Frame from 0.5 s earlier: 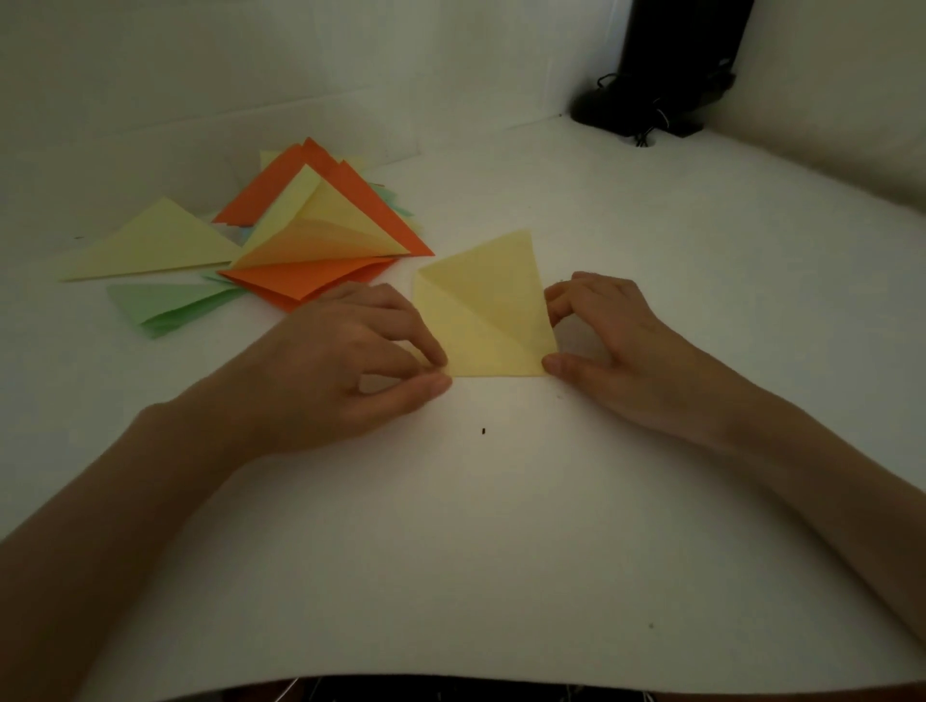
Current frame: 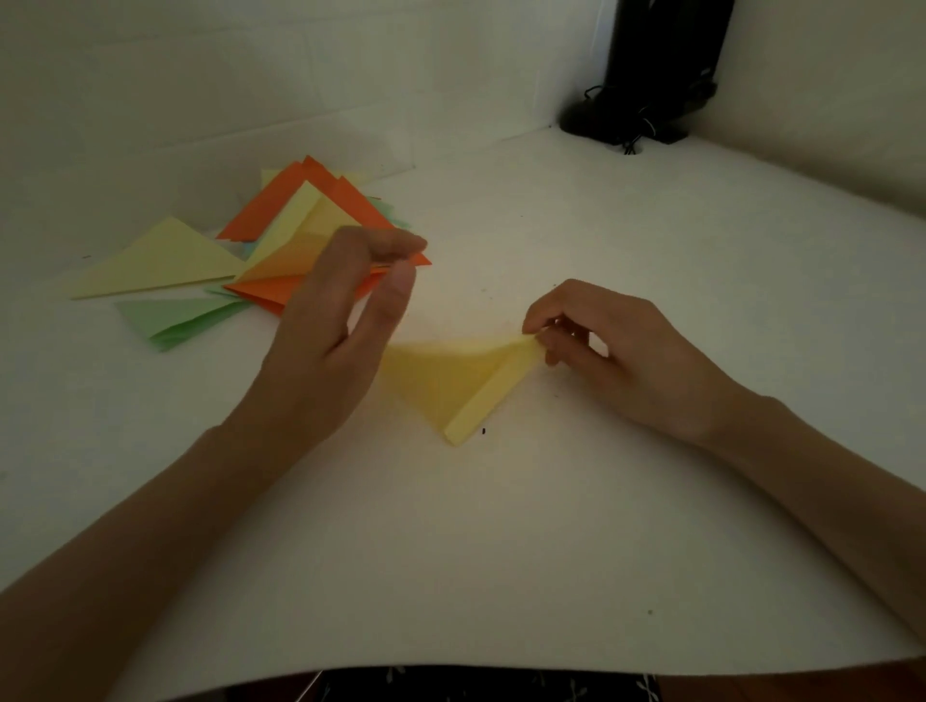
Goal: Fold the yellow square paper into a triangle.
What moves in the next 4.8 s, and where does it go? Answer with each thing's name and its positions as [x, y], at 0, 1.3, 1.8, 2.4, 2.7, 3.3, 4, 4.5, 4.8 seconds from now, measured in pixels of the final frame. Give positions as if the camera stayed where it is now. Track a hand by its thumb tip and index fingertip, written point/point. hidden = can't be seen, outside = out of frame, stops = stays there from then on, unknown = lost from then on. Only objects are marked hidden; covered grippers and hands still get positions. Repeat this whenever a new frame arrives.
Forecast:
yellow square paper: [456, 381] [483, 344] [472, 340] [469, 348] [462, 345] [469, 347] [453, 340] [463, 340] [465, 347]
left hand: [403, 264]/[426, 259] [398, 367]/[455, 354] [500, 442]/[524, 353] [435, 393]/[437, 372] [429, 423]/[465, 352] [432, 429]/[461, 358] [432, 426]/[463, 357] [439, 424]/[461, 363] [431, 425]/[462, 356]
right hand: [540, 326]/[526, 331] [565, 365]/[540, 362] [581, 387]/[534, 385] [586, 380]/[534, 388] [526, 390]/[479, 379] [505, 405]/[501, 345] [468, 352]/[462, 292] [484, 436]/[479, 361] [549, 414]/[522, 373]

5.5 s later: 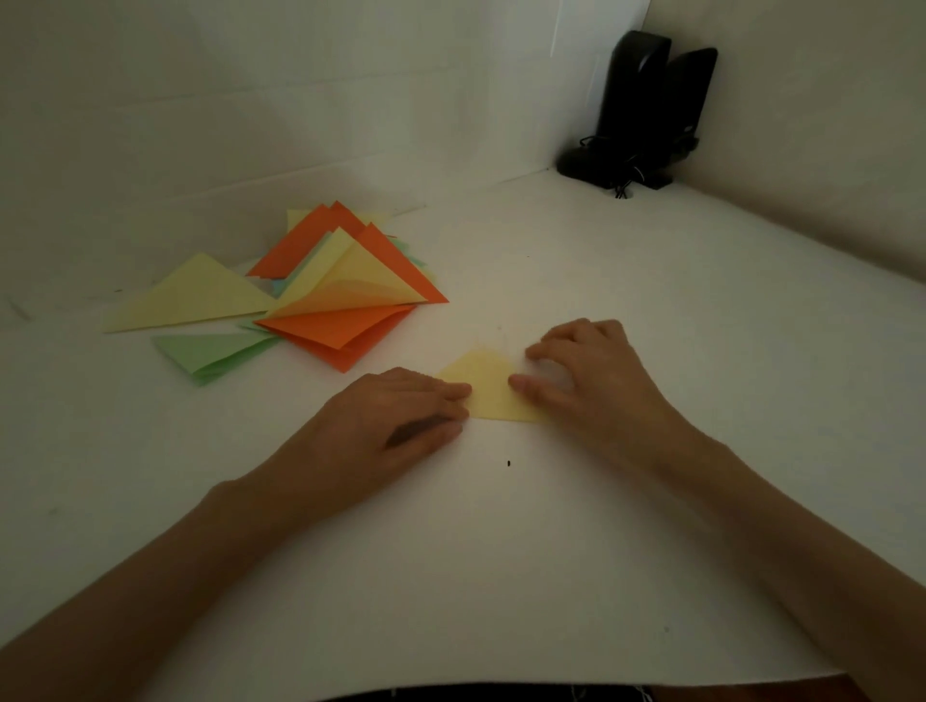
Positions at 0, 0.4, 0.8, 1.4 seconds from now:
yellow square paper: [486, 388] [479, 388] [460, 385] [360, 305]
left hand: [460, 424]/[467, 411] [433, 396]/[425, 389] [427, 374]/[423, 388] [323, 315]/[317, 308]
right hand: [509, 369]/[520, 337] [506, 391]/[508, 361] [483, 374]/[483, 332] [394, 297]/[402, 299]

